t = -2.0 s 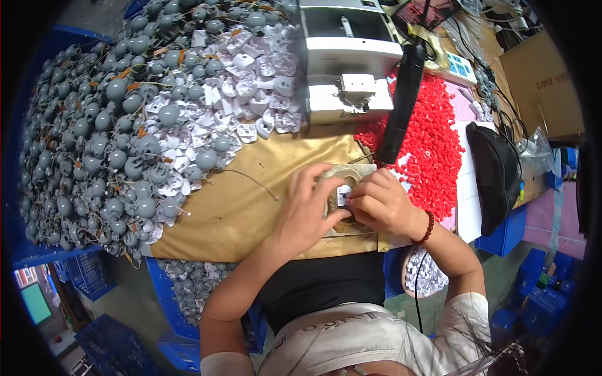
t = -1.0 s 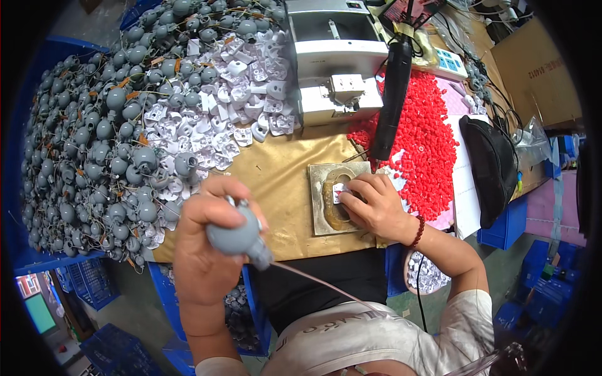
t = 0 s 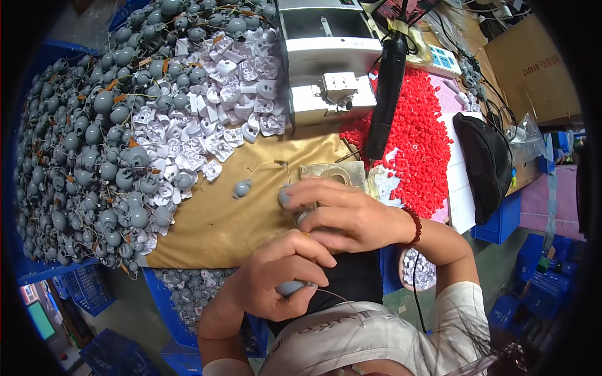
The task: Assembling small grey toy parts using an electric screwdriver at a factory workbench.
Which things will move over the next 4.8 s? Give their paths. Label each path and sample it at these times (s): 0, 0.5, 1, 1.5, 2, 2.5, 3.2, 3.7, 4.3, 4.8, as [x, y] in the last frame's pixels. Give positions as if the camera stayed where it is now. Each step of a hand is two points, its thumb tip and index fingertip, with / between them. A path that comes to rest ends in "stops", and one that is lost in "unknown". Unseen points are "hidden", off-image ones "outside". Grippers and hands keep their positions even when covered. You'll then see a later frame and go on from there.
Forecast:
black electric screwdriver: [387, 96] [387, 96] [387, 96] [387, 96] [387, 96] [387, 96] [387, 96] [387, 96] [436, 23] [402, 65]
grey toy figure with cord: [292, 288] [246, 280] [333, 263] [321, 214] [318, 203] [323, 201] [321, 204] [338, 183] hidden hidden
grey toy figure with cord: [286, 196] [288, 189] [289, 181] stops
left hand: [308, 284]/[319, 281] [267, 287]/[263, 282] [346, 266]/[333, 239] [326, 221]/[314, 200] [321, 214]/[330, 194] [323, 217]/[332, 198] [323, 216]/[331, 202] [333, 206]/[336, 179] stops
right hand: [311, 239]/[297, 222] [282, 244]/[263, 219] [354, 247]/[342, 234] [348, 212]/[335, 197] [357, 216]/[340, 198] [379, 180]/[377, 156] [331, 196]/[349, 179] [377, 134]/[394, 110] [367, 31]/outside [334, 115]/[344, 91]

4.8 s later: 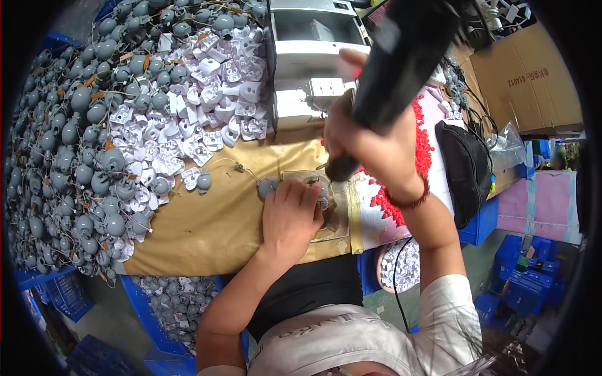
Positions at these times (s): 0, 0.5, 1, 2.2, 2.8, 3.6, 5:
black electric screwdriver: [395, 75] [421, 157] [416, 202] [373, 110] stops
grey toy figure with cord: hidden hidden [320, 192] [252, 271] hidden hidden hidden
grey toy figure with cord: [268, 187] [268, 187] [268, 187] [268, 187] [268, 187] [268, 187] [242, 195]
white plastic shell: [323, 202] hidden hidden [266, 269] hidden hidden hidden
white plastic shell: hidden hidden hidden hidden hidden [228, 223] [312, 201]
left hand: [313, 211]/[317, 189] [315, 209]/[317, 186] [313, 209]/[318, 188] [260, 270]/[250, 258] [207, 211]/[206, 202] [231, 240]/[226, 216] [233, 212]/[236, 186]
right hand: [322, 124]/[333, 99] [330, 193]/[353, 114] [331, 210]/[356, 186] [325, 198]/[317, 199] [380, 180]/[377, 181] [376, 213]/[370, 205] [319, 215]/[314, 204]

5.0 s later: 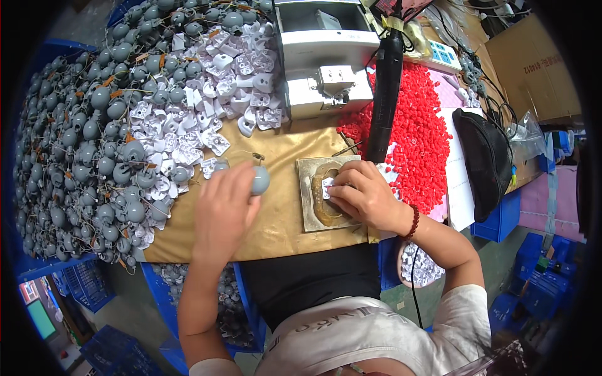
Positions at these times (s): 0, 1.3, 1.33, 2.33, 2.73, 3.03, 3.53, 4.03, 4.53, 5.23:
grey toy figure with cord: [258, 180] [321, 225] [321, 226] hidden hidden [298, 226] [296, 239] [298, 238] [296, 238] [293, 238]
white plastic shell: [328, 188] [331, 187] [331, 187] [331, 187] [331, 187] [331, 187] [331, 187] [329, 188] [344, 191] [373, 165]
small red plastic insert: [329, 189] hidden hidden hidden [330, 189] [330, 189] [330, 189] [329, 189] [348, 181] [377, 169]
left hand: [250, 197]/[252, 172] [322, 234]/[321, 210] [322, 233]/[321, 210] [327, 211]/[329, 190] [320, 210]/[324, 197] [302, 221]/[303, 214] [296, 235]/[296, 231] stops
right hand: [336, 202]/[330, 191] [346, 212]/[334, 192] [347, 212]/[334, 191] [372, 201]/[363, 184] [370, 197]/[364, 188] [359, 232]/[352, 228] [348, 246]/[346, 238] [343, 202]/[332, 186] [344, 205]/[340, 173] [391, 168]/[367, 153]

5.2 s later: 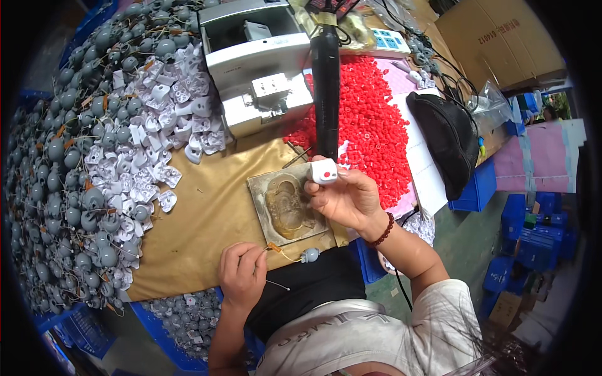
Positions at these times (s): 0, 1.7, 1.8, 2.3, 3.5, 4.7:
grey toy figure with cord: [262, 256] [263, 259] [260, 253] [215, 259] [193, 245] [193, 245]
white plastic shell: [324, 171] [328, 170] [289, 179] [221, 164] [494, 149] hidden
small red plastic insert: [327, 175] hidden [295, 182] hidden hidden hidden
left hand: [261, 254]/[259, 250] [262, 252]/[260, 248] [262, 247]/[259, 243] [237, 240]/[233, 238] [175, 201]/[174, 193] [288, 217]/[291, 206]
right hand: [343, 170]/[315, 160] [329, 180]/[314, 162] [299, 185]/[279, 165] [221, 186]/[212, 178] [498, 151]/[492, 146] [302, 214]/[286, 199]

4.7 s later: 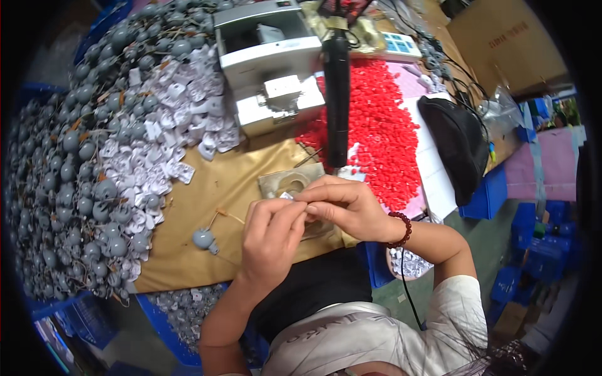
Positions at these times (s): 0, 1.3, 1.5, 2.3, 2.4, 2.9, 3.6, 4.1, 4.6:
grey toy figure with cord: [203, 239] [203, 239] [203, 239] [203, 239] [205, 241] [253, 284] [279, 236] [282, 219] [274, 211]
white plastic shell: [287, 197] [301, 198] [301, 197] [293, 200] stops
small red plastic insert: hidden [319, 186] [323, 185] [297, 199] [296, 200] [294, 201] [294, 201] hidden hidden
left hand: [298, 215]/[301, 204] [304, 222]/[310, 208] [303, 218]/[309, 202] [237, 232]/[213, 204] [226, 241]/[205, 218] [286, 273]/[274, 255] [299, 234]/[294, 220] [296, 228]/[299, 201] [297, 226]/[296, 202]
right hand: [311, 213]/[296, 197] [322, 192]/[316, 184] [324, 191]/[318, 182] [307, 213]/[299, 203] [307, 213]/[299, 203] [304, 264]/[286, 246] [317, 217]/[300, 201] [354, 206]/[329, 185] [328, 177]/[319, 154]

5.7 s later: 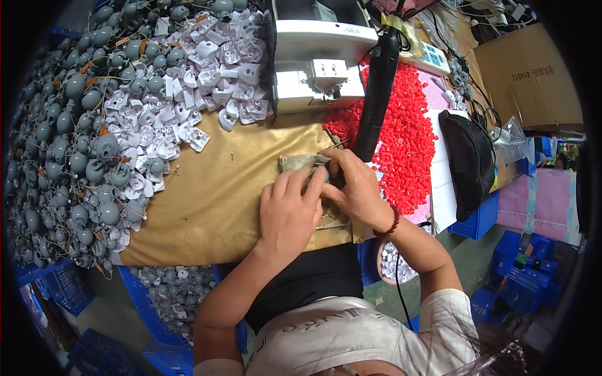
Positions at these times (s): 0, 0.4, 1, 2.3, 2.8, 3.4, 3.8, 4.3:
black electric screwdriver: [378, 95] [388, 90] [374, 13] [436, 7] [417, 63] [434, 148] [434, 163] [421, 220]
right hand: [314, 189]/[326, 154] [364, 102]/[384, 83] [327, 13]/[341, 4] [348, 9]/outside [333, 118]/[343, 57] [335, 176]/[353, 97] [333, 186]/[350, 108] [332, 214]/[356, 176]

